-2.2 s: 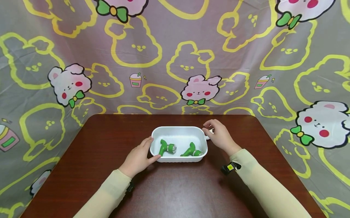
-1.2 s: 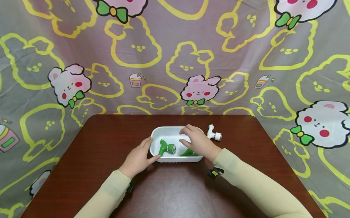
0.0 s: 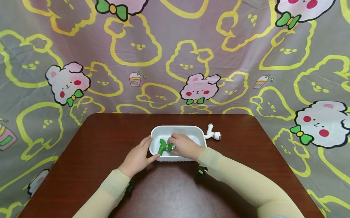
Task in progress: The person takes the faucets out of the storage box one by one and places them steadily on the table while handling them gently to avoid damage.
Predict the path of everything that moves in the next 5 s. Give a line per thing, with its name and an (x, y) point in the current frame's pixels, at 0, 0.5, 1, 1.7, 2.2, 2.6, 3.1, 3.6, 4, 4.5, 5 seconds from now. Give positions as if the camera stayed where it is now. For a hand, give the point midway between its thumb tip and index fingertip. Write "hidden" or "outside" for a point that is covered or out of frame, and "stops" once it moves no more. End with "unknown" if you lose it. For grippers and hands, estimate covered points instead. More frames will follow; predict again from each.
green faucet: (165, 147) (165, 147) (165, 147) (166, 146) (166, 146) (166, 146) (167, 144) (168, 144) (168, 144) (171, 140) (175, 135)
right hand: (169, 149) (168, 150) (170, 150) (170, 150) (171, 148) (171, 146) (170, 144) (171, 143) (171, 143) (174, 139) (178, 134)

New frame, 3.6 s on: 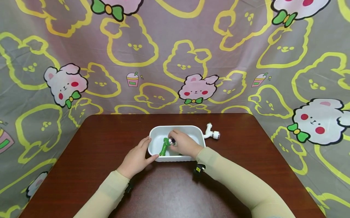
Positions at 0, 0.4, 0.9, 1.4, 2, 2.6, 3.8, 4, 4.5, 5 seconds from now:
green faucet: (166, 144) (167, 144) (169, 140) (174, 135) (181, 131) (194, 128) (211, 128) (213, 129) (217, 133) (215, 139)
right hand: (169, 143) (170, 143) (172, 139) (177, 134) (185, 131) (198, 128) (217, 128) (219, 130) (224, 134) (221, 140)

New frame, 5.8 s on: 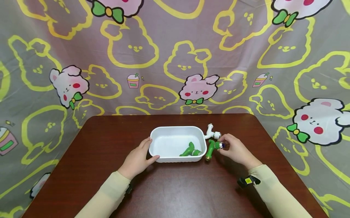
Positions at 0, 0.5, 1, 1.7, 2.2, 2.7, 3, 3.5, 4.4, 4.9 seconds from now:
green faucet: (213, 147) (210, 148) (209, 149) (210, 151) (211, 151) (212, 152) (212, 153) (210, 159) stops
right hand: (218, 147) (216, 148) (216, 149) (218, 151) (220, 153) (221, 154) (221, 154) (219, 153) (218, 140) (210, 138)

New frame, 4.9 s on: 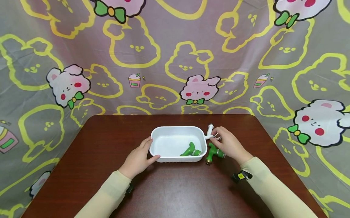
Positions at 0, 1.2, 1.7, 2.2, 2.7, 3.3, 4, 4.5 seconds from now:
right hand: (211, 138) (195, 147) (194, 151) (195, 153) (195, 154) (196, 154) (195, 152) (194, 150)

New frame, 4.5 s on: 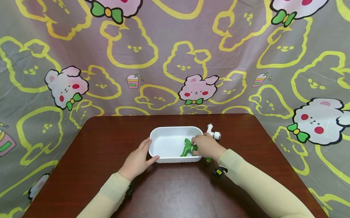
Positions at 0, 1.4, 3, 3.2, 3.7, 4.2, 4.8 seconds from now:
green faucet: (189, 147) (187, 146) (188, 146) (188, 145) (189, 143) (190, 141) (194, 136)
right hand: (194, 150) (191, 147) (190, 147) (190, 146) (191, 143) (193, 140) (197, 137)

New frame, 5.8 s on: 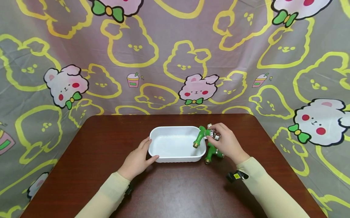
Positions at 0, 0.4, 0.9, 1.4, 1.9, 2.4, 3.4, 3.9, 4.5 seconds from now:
green faucet: (203, 133) (209, 134) (216, 136) (220, 140) (225, 143) (228, 147) (231, 152) stops
right hand: (208, 134) (214, 135) (221, 137) (226, 141) (231, 144) (234, 148) (236, 152) stops

